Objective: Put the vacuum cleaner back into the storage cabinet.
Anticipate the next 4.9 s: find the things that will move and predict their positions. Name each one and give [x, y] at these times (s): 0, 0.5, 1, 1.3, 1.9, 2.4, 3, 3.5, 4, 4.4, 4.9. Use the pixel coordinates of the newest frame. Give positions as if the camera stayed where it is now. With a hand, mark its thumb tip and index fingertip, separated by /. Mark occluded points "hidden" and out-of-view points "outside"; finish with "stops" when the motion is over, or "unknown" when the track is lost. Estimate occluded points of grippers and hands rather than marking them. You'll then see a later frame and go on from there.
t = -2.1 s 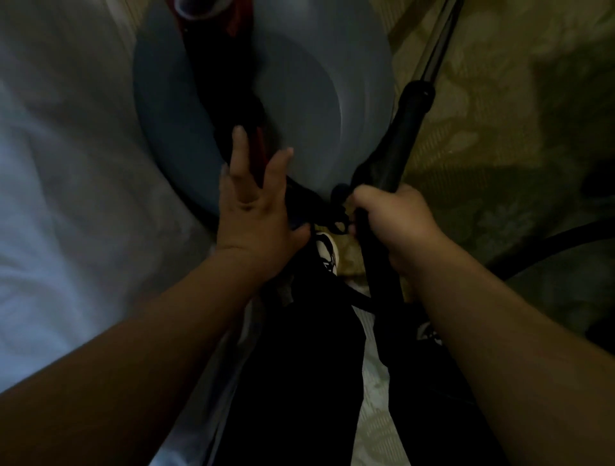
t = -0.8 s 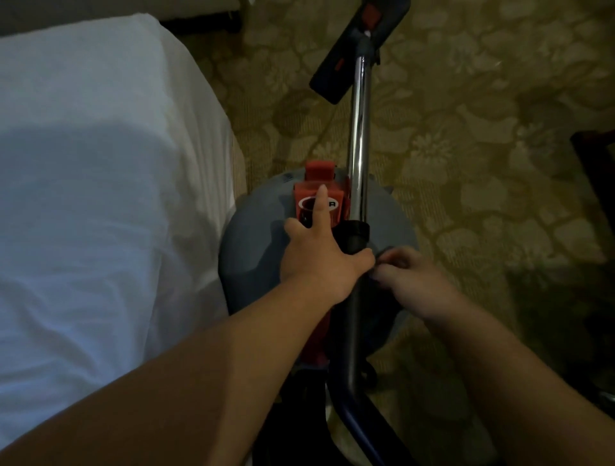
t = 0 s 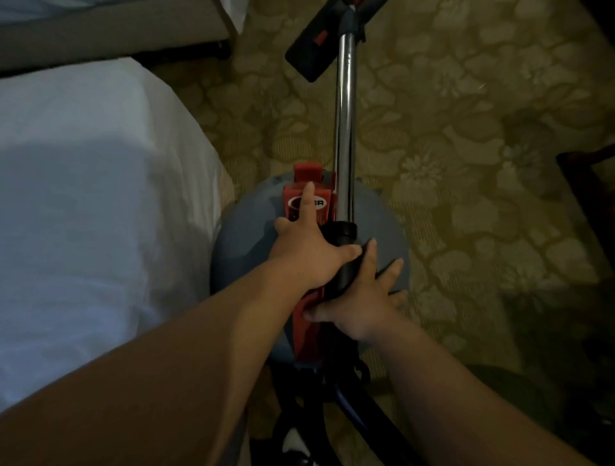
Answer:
grey and red canister vacuum cleaner: [309, 264] [308, 193] [304, 123] [303, 88] [309, 9] outside outside outside outside outside outside
chrome vacuum wand with black handle and hose: [341, 231] [336, 147] [330, 76] [328, 40] outside outside outside outside outside outside outside
left hand: [362, 244]/[309, 179] [306, 146]/[276, 124] [304, 66]/[280, 68] [304, 26]/[281, 34] outside outside outside outside outside outside outside
right hand: [306, 310]/[377, 241] [309, 219]/[364, 156] [298, 139]/[355, 88] [296, 95]/[350, 54] outside outside outside outside outside outside outside

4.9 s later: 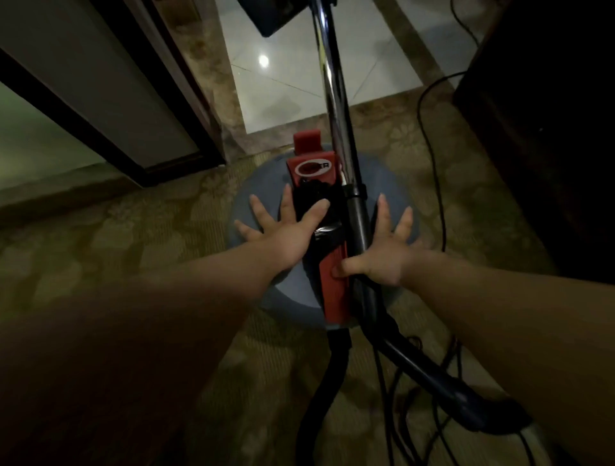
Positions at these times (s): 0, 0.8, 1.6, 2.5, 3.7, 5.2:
grey and red canister vacuum cleaner: [324, 233] [289, 50] outside outside outside outside
chrome vacuum wand with black handle and hose: [355, 192] [314, 19] outside outside outside outside
left hand: [326, 197]/[288, 184] [288, 7]/[272, 10] outside outside outside outside
right hand: [333, 275]/[383, 195] [279, 66]/[337, 32] outside outside outside outside

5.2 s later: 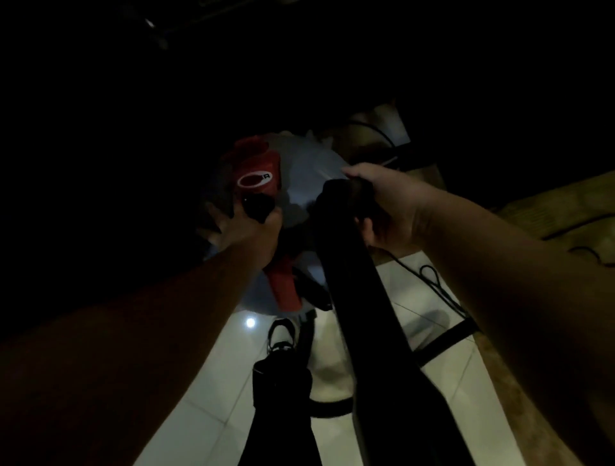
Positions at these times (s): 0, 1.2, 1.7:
grey and red canister vacuum cleaner: [277, 219] [196, 203] [196, 203]
chrome vacuum wand with black handle and hose: [344, 197] [133, 152] [81, 182]
left hand: [281, 208]/[234, 194] [129, 168]/[103, 124] [61, 148]/[25, 154]
right hand: [338, 174]/[333, 199] [148, 376]/[186, 361] [239, 283]/[252, 269]

